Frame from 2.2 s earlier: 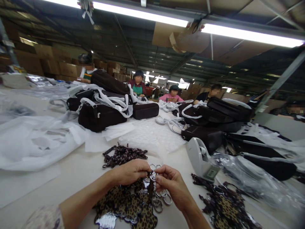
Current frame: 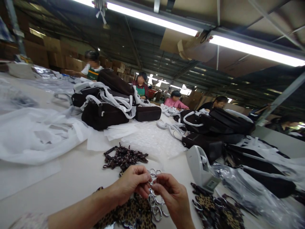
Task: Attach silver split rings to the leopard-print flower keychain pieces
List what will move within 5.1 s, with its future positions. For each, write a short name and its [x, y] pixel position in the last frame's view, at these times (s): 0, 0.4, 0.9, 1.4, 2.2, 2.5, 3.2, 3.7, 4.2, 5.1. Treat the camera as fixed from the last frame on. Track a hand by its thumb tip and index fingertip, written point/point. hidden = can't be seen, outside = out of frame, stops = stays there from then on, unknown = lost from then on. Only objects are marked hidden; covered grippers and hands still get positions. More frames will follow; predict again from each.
silver split ring: [152, 182] [153, 188] [155, 186] [156, 189] [163, 187] [162, 188] [158, 191] [152, 193] [150, 198] [152, 186]
leopard-print flower piece: hidden hidden hidden hidden hidden hidden [128, 166] [130, 170] [136, 179] [143, 186]
left hand: [156, 175]/[150, 181] [155, 182]/[150, 188] [156, 184]/[151, 187] [150, 173]/[149, 179] [131, 181]/[135, 179] [130, 186]/[130, 175] [120, 171]/[128, 171] [132, 172]/[134, 173] [139, 182]/[143, 180] [143, 192]/[151, 197]
right hand: [153, 184]/[154, 179] [149, 195]/[149, 183] [151, 194]/[155, 185] [155, 191]/[158, 188] [160, 188]/[164, 184] [159, 189]/[163, 186] [154, 193]/[158, 191] [150, 200]/[154, 194] [148, 206]/[150, 195] [152, 188]/[154, 186]

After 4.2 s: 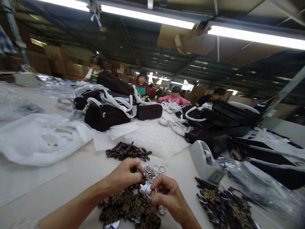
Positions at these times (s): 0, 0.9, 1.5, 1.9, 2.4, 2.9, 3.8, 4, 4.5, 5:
silver split ring: [152, 193] [154, 181] [165, 176] [165, 180] [158, 181] [156, 184] [161, 174] [160, 174] [160, 176] [155, 181]
leopard-print flower piece: [138, 175] [144, 181] [156, 191] [155, 194] [154, 198] [153, 202] [157, 190] [156, 189] [155, 191] hidden
dark braided cord: hidden hidden [145, 155] [156, 166] [153, 177] [146, 179] [150, 175] [153, 172] [153, 174] [148, 179]
left hand: [141, 178]/[145, 176] [145, 187]/[152, 191] [143, 154]/[144, 157] [155, 164]/[161, 166] [153, 179]/[159, 182] [159, 193]/[154, 189] [161, 179]/[160, 181] [159, 171]/[157, 172] [155, 175]/[158, 174] [152, 181]/[157, 181]
right hand: [149, 200]/[152, 190] [153, 183]/[156, 181] [164, 179]/[167, 180] [164, 185]/[167, 185] [159, 187]/[162, 185] [155, 187]/[157, 182] [162, 177]/[162, 174] [162, 177]/[162, 177] [160, 179]/[159, 180] [155, 182]/[157, 183]

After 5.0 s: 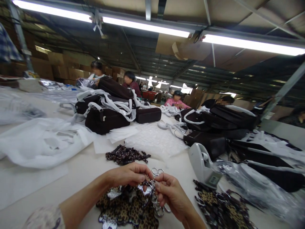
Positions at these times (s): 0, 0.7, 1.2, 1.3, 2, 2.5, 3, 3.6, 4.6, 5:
silver split ring: hidden hidden [138, 180] [138, 180] [145, 175] [146, 172] [150, 176] [149, 174] [161, 171] [160, 173]
leopard-print flower piece: hidden hidden hidden hidden hidden hidden hidden hidden [142, 172] [149, 170]
left hand: [150, 182]/[154, 182] [138, 160]/[143, 161] [137, 170]/[143, 173] [135, 169]/[141, 172] [144, 175]/[146, 173] [146, 172]/[144, 168] [152, 173]/[149, 176] [151, 170]/[147, 175] [143, 181]/[143, 173] [144, 170]/[147, 171]
right hand: [153, 183]/[155, 184] [172, 171]/[168, 168] [152, 178]/[146, 174] [148, 177]/[142, 175] [145, 173]/[147, 177] [146, 178]/[149, 174] [151, 174]/[153, 177] [150, 178]/[148, 177] [163, 173]/[164, 172] [163, 173]/[163, 172]

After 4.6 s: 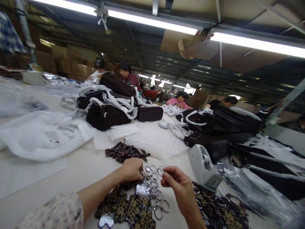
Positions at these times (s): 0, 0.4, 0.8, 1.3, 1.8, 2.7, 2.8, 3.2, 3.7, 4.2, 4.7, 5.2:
silver split ring: [161, 171] [160, 173] [155, 174] [148, 180] [143, 187] [141, 189] [141, 189] [142, 188] [143, 184] [160, 168] [161, 171] [154, 178]
leopard-print flower piece: [142, 170] [148, 169] [142, 177] [139, 177] [136, 180] [140, 183] [140, 183] [140, 182] hidden hidden hidden [152, 192]
dark braided cord: hidden hidden hidden hidden hidden hidden hidden hidden hidden [146, 154] [145, 154] [150, 166]
left hand: [142, 179]/[142, 171] [144, 168]/[146, 170] [144, 168]/[147, 170] [144, 172]/[147, 172] [137, 178]/[142, 180] [138, 181]/[144, 178] [137, 180]/[145, 178] [137, 181]/[145, 177] [138, 179]/[146, 173] [142, 160]/[147, 163] [146, 152]/[148, 154] [149, 168]/[153, 167]
right hand: [163, 173]/[164, 172] [163, 173]/[163, 172] [154, 176]/[155, 176] [150, 178]/[151, 179] [143, 186]/[144, 187] [142, 188]/[143, 187] [143, 188]/[144, 186] [143, 186]/[144, 186] [144, 183]/[145, 184] [161, 171]/[161, 172] [163, 171]/[162, 172] [157, 176]/[157, 177]

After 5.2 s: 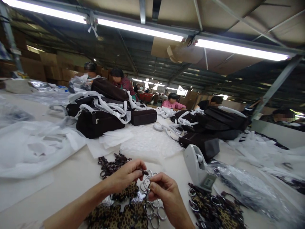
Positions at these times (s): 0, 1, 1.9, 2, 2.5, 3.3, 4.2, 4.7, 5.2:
silver split ring: [147, 184] [166, 168] hidden hidden hidden hidden hidden hidden hidden
leopard-print flower piece: [146, 201] [162, 175] hidden hidden hidden hidden hidden hidden hidden
dark braided cord: [143, 172] [151, 173] hidden hidden hidden hidden hidden hidden hidden
silver split ring: hidden hidden [152, 178] [152, 178] [154, 177] [142, 173] [153, 170] [155, 171] [153, 171]
left hand: [142, 174]/[147, 173] [134, 180]/[142, 169] [124, 168]/[132, 166] [126, 169]/[134, 170] [131, 173]/[137, 176] [142, 175]/[141, 178] [130, 167]/[135, 172] [133, 187]/[135, 187] [129, 186]/[134, 183]
right hand: [149, 183]/[151, 184] [168, 170]/[171, 164] [197, 174]/[197, 170] [172, 178]/[169, 176] [155, 175]/[156, 177] [142, 175]/[145, 170] [154, 173]/[156, 169] [156, 172]/[158, 168] [153, 174]/[156, 170]

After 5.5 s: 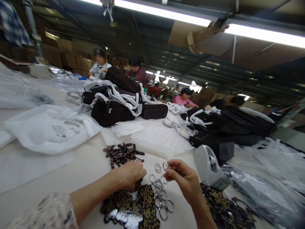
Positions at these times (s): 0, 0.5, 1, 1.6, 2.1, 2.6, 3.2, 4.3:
silver split ring: [166, 167] [159, 168] [154, 173] [152, 170] [163, 161] [168, 161] [166, 162] [155, 168]
leopard-print flower piece: [138, 182] [147, 155] [147, 153] [150, 155] [151, 157] [160, 170] [158, 171] [147, 183]
dark braided cord: hidden hidden hidden hidden hidden [137, 157] [135, 155] [147, 151]
left hand: [134, 189]/[140, 184] [150, 154]/[146, 153] [151, 150]/[145, 152] [153, 152]/[146, 153] [156, 160]/[154, 160] [135, 150]/[140, 153] [132, 153]/[134, 155] [148, 147]/[146, 139]
right hand: [166, 169]/[167, 165] [161, 173]/[162, 170] [154, 177]/[155, 172] [151, 171]/[153, 169] [162, 162]/[163, 160] [168, 165]/[169, 161] [165, 166]/[167, 162] [154, 171]/[156, 171]

